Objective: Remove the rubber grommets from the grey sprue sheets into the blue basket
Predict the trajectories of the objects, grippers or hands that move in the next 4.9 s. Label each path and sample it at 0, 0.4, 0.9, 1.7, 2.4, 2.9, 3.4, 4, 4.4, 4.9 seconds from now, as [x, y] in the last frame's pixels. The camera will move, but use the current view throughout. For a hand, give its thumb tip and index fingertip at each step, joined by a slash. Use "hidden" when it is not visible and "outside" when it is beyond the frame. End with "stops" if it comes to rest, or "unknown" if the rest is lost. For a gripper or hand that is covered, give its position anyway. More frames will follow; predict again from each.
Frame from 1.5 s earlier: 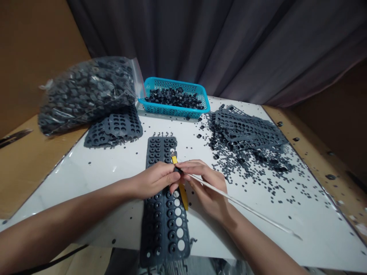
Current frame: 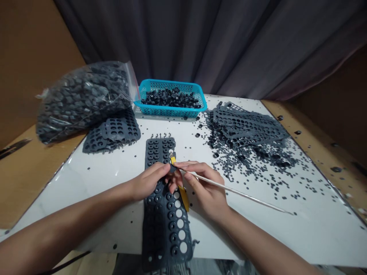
white-handled craft knife: [228, 189] [231, 186] [232, 184] [230, 196] [232, 188] [228, 187] [228, 204] [237, 196] [226, 181] [228, 188]
left hand: [171, 163]/[179, 188] [175, 170]/[172, 181] [175, 167]/[169, 184] [176, 169]/[169, 183] [175, 170]/[172, 181] [173, 168]/[169, 179] stops
right hand: [188, 175]/[184, 172] [189, 173]/[187, 169] [192, 172]/[190, 169] [187, 177]/[183, 172] [192, 171]/[189, 167] [187, 174]/[186, 172] [187, 178]/[181, 172] [193, 170]/[189, 165] [186, 173]/[185, 172] [187, 176]/[184, 173]

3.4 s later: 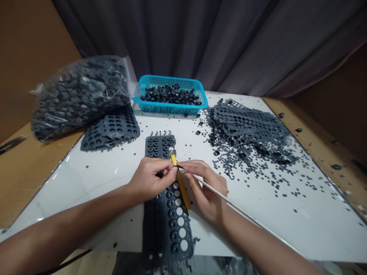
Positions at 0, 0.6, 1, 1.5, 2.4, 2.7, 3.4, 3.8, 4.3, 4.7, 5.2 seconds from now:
white-handled craft knife: [231, 203] [240, 195] [228, 180] [230, 186] [221, 169] [224, 173] [230, 189] [227, 174] [226, 180] [230, 189] [225, 210]
right hand: [188, 176]/[182, 171] [195, 168]/[191, 163] [187, 172]/[186, 170] [188, 174]/[185, 171] [190, 166]/[188, 166] [187, 168]/[186, 168] [186, 174]/[181, 170] [190, 166]/[188, 164] [187, 170]/[184, 168] [187, 174]/[183, 170] [188, 172]/[179, 167]

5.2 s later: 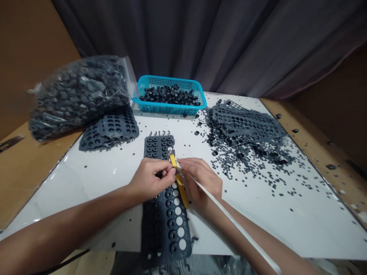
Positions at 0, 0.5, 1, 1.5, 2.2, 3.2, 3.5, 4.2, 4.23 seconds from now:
white-handled craft knife: [222, 209] [224, 180] [228, 193] [229, 200] [230, 187] [224, 189] [222, 185] [224, 189] [224, 189]
right hand: [187, 171]/[178, 167] [186, 169]/[183, 168] [185, 174]/[181, 170] [186, 175]/[180, 170] [190, 166]/[185, 162] [183, 174]/[179, 171] stops

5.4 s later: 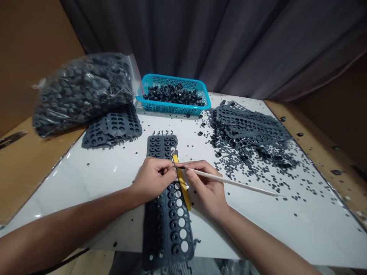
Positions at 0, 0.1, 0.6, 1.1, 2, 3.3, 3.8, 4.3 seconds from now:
white-handled craft knife: [227, 181] [226, 181] [230, 193] [230, 205] [223, 175] [223, 176] [227, 200] [221, 176]
right hand: [188, 172]/[185, 168] [188, 171]/[184, 169] [187, 176]/[182, 172] [186, 176]/[178, 172] [187, 169]/[184, 169] [186, 169]/[183, 168] [186, 173]/[178, 170] [187, 169]/[184, 167]

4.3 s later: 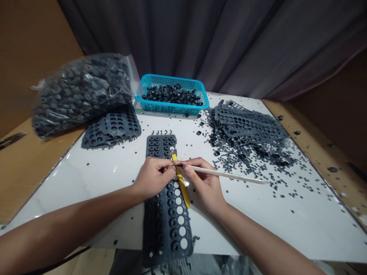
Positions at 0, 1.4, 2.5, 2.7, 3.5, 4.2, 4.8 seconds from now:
white-handled craft knife: [219, 173] [231, 178] [204, 206] [203, 207] [206, 206] [209, 205] [197, 204]
black rubber grommet: [174, 167] [175, 168] [180, 177] stops
left hand: [172, 168]/[169, 180] [174, 168]/[169, 181] [177, 178]/[166, 183] stops
right hand: [185, 167]/[182, 166] [194, 160]/[188, 154] [185, 178]/[182, 180] [186, 178]/[184, 181] [188, 176]/[186, 179] [185, 175]/[180, 177] [183, 175]/[183, 178]

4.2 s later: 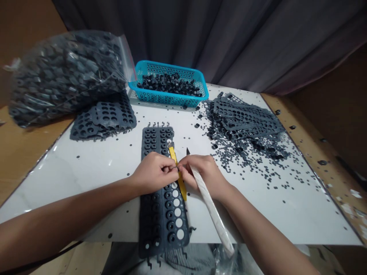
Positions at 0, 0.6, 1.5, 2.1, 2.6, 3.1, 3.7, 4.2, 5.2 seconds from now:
white-handled craft knife: [207, 198] [194, 196] [204, 193] [214, 195] [208, 197] [200, 194] [190, 198] [195, 196] [230, 161]
black rubber grommet: [177, 167] [176, 167] [176, 165] [177, 165] [177, 167] [179, 164] [176, 165] [175, 163] [177, 157]
left hand: [175, 170]/[163, 177] [172, 171]/[163, 177] [172, 165]/[163, 174] [175, 167]/[163, 176] [174, 170]/[165, 179] [176, 166]/[176, 172] [173, 165]/[171, 173] [173, 162]/[172, 170] [177, 158]/[181, 160]
right hand: [182, 168]/[178, 170] [180, 168]/[181, 171] [191, 162]/[190, 167] [182, 167]/[179, 169] [182, 168]/[179, 171] [184, 165]/[181, 168] [181, 166]/[179, 169] [177, 165]/[179, 167] [201, 146]/[191, 138]

